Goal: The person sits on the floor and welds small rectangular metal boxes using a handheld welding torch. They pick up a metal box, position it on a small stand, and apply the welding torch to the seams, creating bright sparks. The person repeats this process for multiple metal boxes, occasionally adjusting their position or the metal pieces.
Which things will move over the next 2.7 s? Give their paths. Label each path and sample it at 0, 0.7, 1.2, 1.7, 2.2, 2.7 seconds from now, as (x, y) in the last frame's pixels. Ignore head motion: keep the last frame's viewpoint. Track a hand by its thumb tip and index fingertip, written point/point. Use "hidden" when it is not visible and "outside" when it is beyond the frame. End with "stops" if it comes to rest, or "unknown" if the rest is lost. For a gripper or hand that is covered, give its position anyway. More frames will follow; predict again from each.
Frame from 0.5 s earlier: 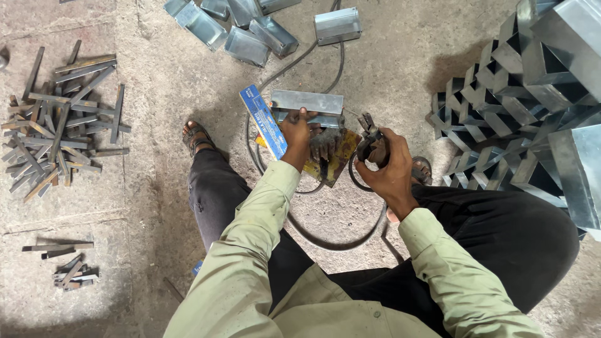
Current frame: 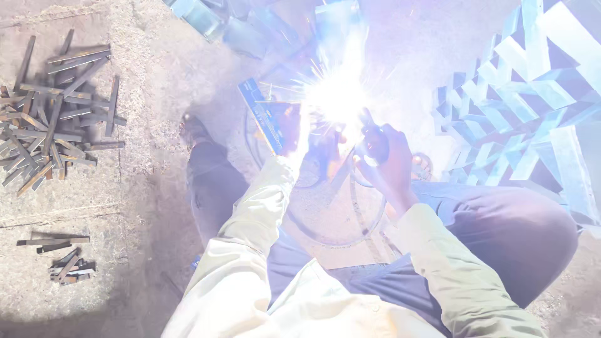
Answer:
welding electrode holder: (372, 139) (397, 132) (394, 135) (383, 130) (379, 126) (381, 125)
rectangular metal box: (306, 101) (310, 104) (308, 106) (317, 108) stops
left hand: (304, 104)/(308, 106) (308, 103)/(309, 106) (312, 121)/(319, 115) (310, 105)/(317, 91) (283, 80)/(284, 70) (281, 80)/(281, 73)
right hand: (358, 157)/(379, 128) (375, 147)/(411, 117) (372, 149)/(405, 119) (364, 146)/(391, 116) (361, 143)/(388, 111) (364, 141)/(388, 109)

